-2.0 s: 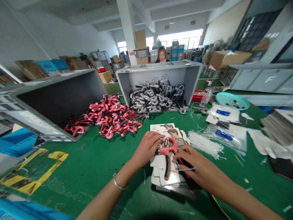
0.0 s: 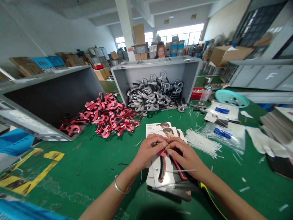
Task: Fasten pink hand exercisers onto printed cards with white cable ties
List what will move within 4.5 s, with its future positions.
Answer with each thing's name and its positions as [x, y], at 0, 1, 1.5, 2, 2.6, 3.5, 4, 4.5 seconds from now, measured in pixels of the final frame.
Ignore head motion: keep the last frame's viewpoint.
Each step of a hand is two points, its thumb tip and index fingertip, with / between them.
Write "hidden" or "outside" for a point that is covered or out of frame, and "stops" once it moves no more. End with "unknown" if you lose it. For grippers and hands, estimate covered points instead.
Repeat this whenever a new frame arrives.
printed card: [166, 158] [162, 160] [159, 159] [161, 156] stops
white cable tie: [167, 149] [163, 155] [163, 155] [163, 155] [163, 155] hidden hidden hidden
white cable tie: [183, 171] [151, 169] [156, 166] [152, 161] [157, 161] [156, 160] [157, 162] hidden
left hand: [165, 142]/[167, 145] [145, 173]/[146, 169] [150, 170]/[155, 167] [150, 162]/[152, 162] [155, 161]/[156, 157] [155, 157]/[155, 149] [156, 161]/[161, 153] [157, 161]/[164, 150]
right hand: [169, 149]/[167, 152] [176, 175]/[171, 174] [164, 172]/[161, 174] [166, 165]/[164, 169] [166, 164]/[165, 168] [162, 160]/[154, 152] [160, 162]/[162, 163] [161, 163]/[160, 165]

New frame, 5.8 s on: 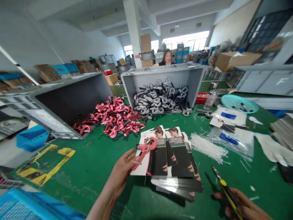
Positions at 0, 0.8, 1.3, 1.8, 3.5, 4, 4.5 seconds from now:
pink hand exerciser: [148, 151] [159, 151] [158, 150] [136, 131] hidden hidden hidden
printed card: [151, 152] [160, 155] [160, 153] [137, 132] hidden hidden hidden
yellow-handled cutters: [226, 189] [179, 156] [175, 153] [168, 173] [210, 185] stops
printed card: [178, 154] [178, 154] [178, 154] [178, 154] [178, 154] [174, 155] [164, 152]
white cable tie: [149, 149] [160, 149] [159, 148] [137, 130] hidden hidden hidden
white cable tie: [139, 163] [152, 169] [150, 166] [141, 147] hidden hidden hidden
white cable tie: hidden hidden hidden hidden hidden [236, 146] [199, 126]
left hand: [141, 154]/[139, 147] [152, 153]/[147, 141] [152, 152]/[153, 145] [137, 139]/[134, 136] [153, 150]/[138, 142] [163, 152]/[160, 141] [154, 151]/[149, 139]
right hand: [231, 200]/[218, 193] [187, 159]/[176, 142] [184, 158]/[175, 147] [174, 179]/[165, 163] [211, 147]/[213, 151] [231, 150]/[231, 155] [198, 139]/[199, 143]

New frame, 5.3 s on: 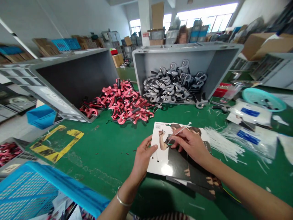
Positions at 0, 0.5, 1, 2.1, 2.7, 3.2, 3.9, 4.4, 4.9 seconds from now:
printed card: [169, 150] [170, 150] [171, 150] [183, 149] [182, 152] [177, 152] [195, 155] [210, 151] [257, 163]
white cable tie: [180, 131] [175, 136] [171, 139] hidden hidden hidden hidden hidden hidden
right hand: [173, 137]/[172, 137] [168, 142]/[168, 144] [171, 141]/[171, 143] [183, 140]/[175, 143] [182, 143]/[175, 145] [182, 144]/[174, 146] [185, 147]/[180, 148] [226, 151]/[227, 152] [265, 150]/[261, 150]

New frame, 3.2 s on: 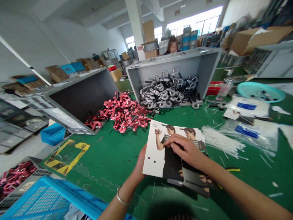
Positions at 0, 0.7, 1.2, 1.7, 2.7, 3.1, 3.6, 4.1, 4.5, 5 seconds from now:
printed card: [164, 151] [165, 151] [181, 148] [188, 152] [185, 151] [180, 151] [177, 157] [182, 159] [183, 159] [179, 162]
white cable tie: hidden hidden hidden [253, 137] [190, 144] [205, 136] [184, 132] [179, 130] [178, 128] [166, 138]
left hand: [158, 149]/[158, 149] [159, 148]/[157, 142] [174, 142]/[171, 139] [182, 148]/[190, 140] [183, 155]/[185, 155] [156, 154]/[157, 157] [157, 135]/[158, 140] [155, 130]/[162, 137] [159, 147]/[161, 146] [154, 159]/[158, 161]
right hand: [172, 145]/[165, 147] [174, 147]/[170, 148] [224, 147]/[226, 149] [250, 141]/[248, 142] [184, 145]/[183, 151] [202, 136]/[199, 134] [172, 132]/[171, 133] [168, 135]/[170, 138] [168, 136]/[169, 137] [166, 138]/[166, 140]

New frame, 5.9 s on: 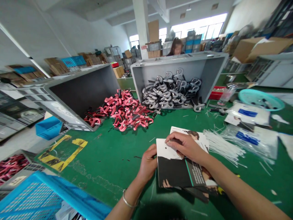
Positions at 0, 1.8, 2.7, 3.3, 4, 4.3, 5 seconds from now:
printed card: [181, 165] [181, 152] [186, 159] stops
pink hand exerciser: hidden [109, 106] [176, 139] [179, 151] stops
left hand: [166, 153]/[167, 151] [113, 104]/[107, 106] [168, 137]/[171, 131] [177, 142]/[180, 140] [181, 145]/[182, 146] [183, 146]/[183, 147] [179, 146]/[180, 147]
right hand: [168, 142]/[167, 143] [193, 150]/[190, 150] [182, 139]/[177, 141] [185, 160]/[182, 160] [183, 155]/[180, 157] [185, 154]/[182, 156] [184, 153]/[181, 155]

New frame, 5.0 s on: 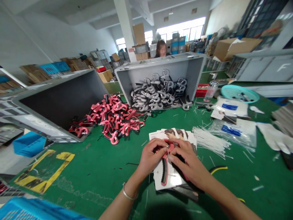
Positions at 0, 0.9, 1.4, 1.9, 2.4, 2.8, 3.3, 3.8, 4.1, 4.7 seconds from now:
printed card: [170, 162] [170, 162] [170, 162] [170, 162] [165, 163] [165, 166] [167, 166] [166, 165] [166, 165] [170, 164]
white cable tie: [145, 169] [145, 169] [145, 169] [145, 169] [145, 169] [152, 175] [163, 172] [164, 173] [164, 173] [167, 172]
left hand: [167, 148]/[168, 149] [161, 146]/[161, 148] [171, 149]/[170, 152] [177, 176]/[179, 176] [159, 178]/[143, 157] [153, 174]/[157, 168] [162, 171]/[164, 171] [163, 172]/[166, 172] [164, 172]/[167, 172] [166, 171]/[167, 174]
right hand: [171, 155]/[169, 157] [172, 152]/[169, 152] [173, 152]/[171, 152] [172, 151]/[169, 152] [170, 175]/[170, 175] [170, 172]/[170, 174] [170, 170]/[169, 172] [169, 172]/[168, 173] [169, 171]/[168, 171] [169, 171]/[170, 171]

